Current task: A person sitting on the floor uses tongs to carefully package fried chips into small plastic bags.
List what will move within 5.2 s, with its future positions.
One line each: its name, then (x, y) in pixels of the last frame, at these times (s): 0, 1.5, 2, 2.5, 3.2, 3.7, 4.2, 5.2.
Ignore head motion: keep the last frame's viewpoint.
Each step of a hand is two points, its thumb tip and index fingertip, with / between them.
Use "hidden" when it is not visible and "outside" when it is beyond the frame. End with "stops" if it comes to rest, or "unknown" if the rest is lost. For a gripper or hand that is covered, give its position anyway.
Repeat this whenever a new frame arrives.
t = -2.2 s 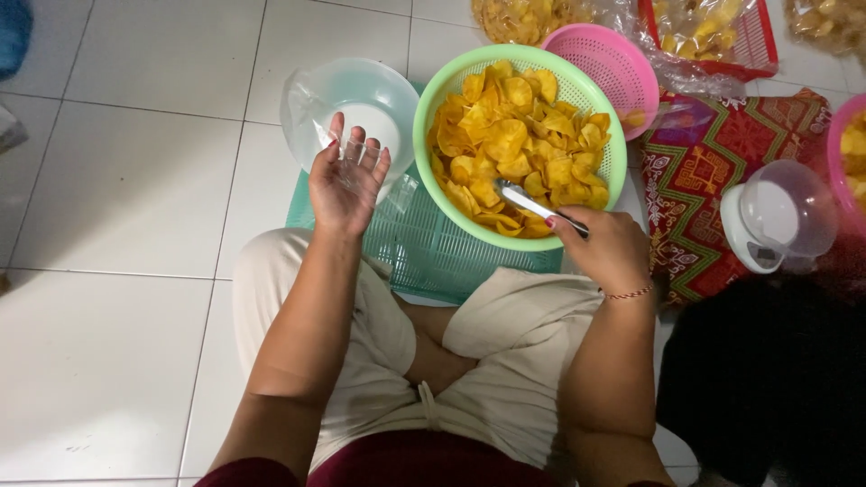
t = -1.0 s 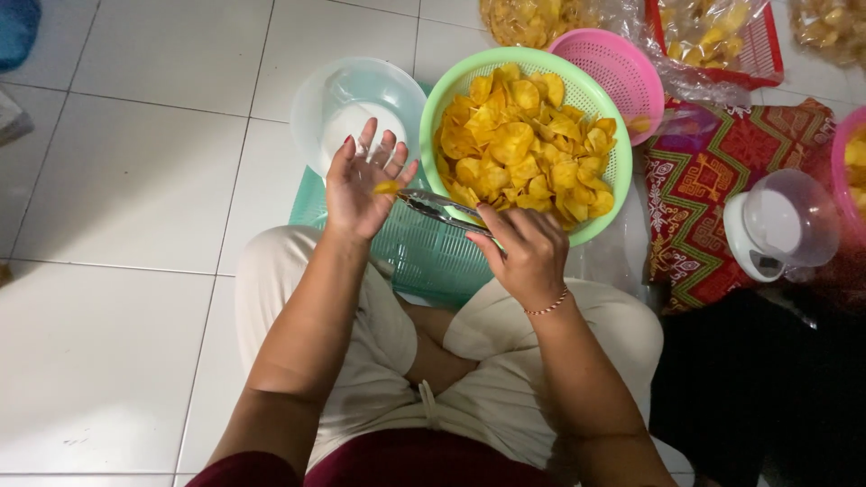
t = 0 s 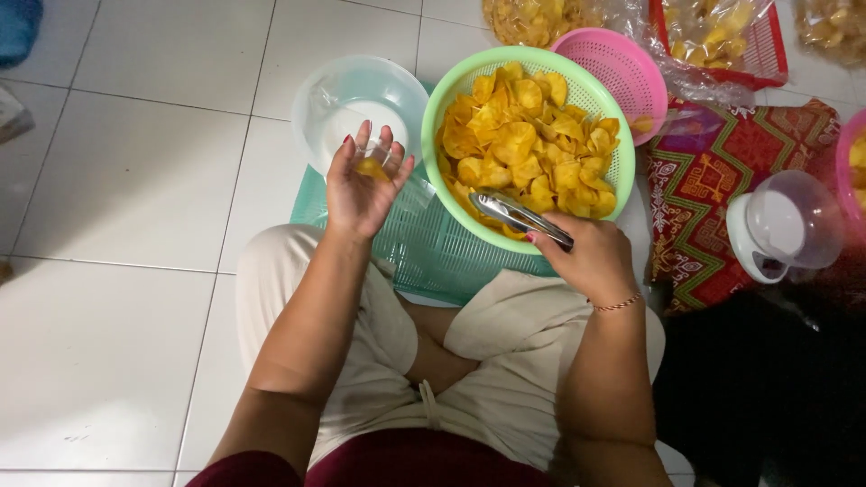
metal tongs: (521, 218) (551, 213) (547, 211) (516, 228) (452, 210) (443, 210) (442, 206) (475, 187)
small clear plastic bag: (363, 156) (363, 151) (363, 151) (361, 155) (383, 167) (382, 167) (385, 166) (379, 162)
yellow fried chip: (369, 169) (371, 170) (369, 170) (374, 173) (390, 167) (386, 165) (387, 165) (364, 155)
yellow fried chip: hidden hidden hidden (444, 200) (412, 198) (412, 200) (405, 190) (396, 177)
left hand: (345, 138)/(365, 124) (349, 141)/(365, 124) (348, 141)/(362, 123) (348, 147)/(355, 122) (400, 168)/(382, 125) (402, 171)/(394, 131) (367, 153)/(398, 131) (364, 146)/(381, 122)
right hand: (540, 234)/(547, 226) (568, 230)/(570, 226) (564, 226)/(568, 219) (538, 249)/(539, 235) (462, 231)/(471, 216) (453, 234)/(470, 209) (450, 235)/(468, 206) (476, 224)/(486, 203)

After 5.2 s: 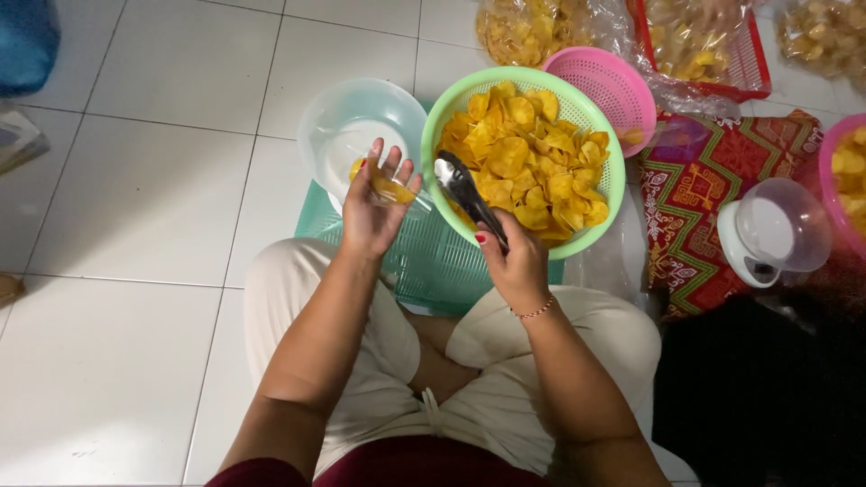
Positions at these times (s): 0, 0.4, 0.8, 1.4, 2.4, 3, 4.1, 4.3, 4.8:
metal tongs: (471, 200) (473, 215) (470, 212) (505, 207) (519, 204) (487, 185) (454, 175) (496, 156) (509, 137)
small clear plastic bag: (379, 179) (429, 213) (436, 208) (447, 207) (444, 187) (395, 199) (423, 219) (426, 228) (393, 171)
yellow fried chip: (364, 172) (416, 196) (430, 201) (427, 189) (422, 168) (367, 173) (406, 200) (408, 205) (403, 200)
yellow fried chip: (395, 192) (428, 222) (437, 233) (435, 229) (430, 194) (384, 197) (428, 224) (430, 230) (424, 218)
left hand: (364, 163)/(380, 141) (401, 175)/(430, 158) (416, 187)/(442, 192) (439, 197)/(441, 203) (426, 211)/(443, 184) (336, 152)/(351, 140) (371, 157)/(394, 142) (360, 149)/(386, 137) (338, 146)/(358, 125)
right hand: (473, 236)/(482, 215) (467, 239)/(476, 244) (469, 243)/(471, 241) (479, 231)/(477, 241) (481, 232)/(477, 239) (451, 226)/(456, 206) (456, 210)/(459, 192) (461, 215)/(464, 202) (460, 206)/(464, 188)

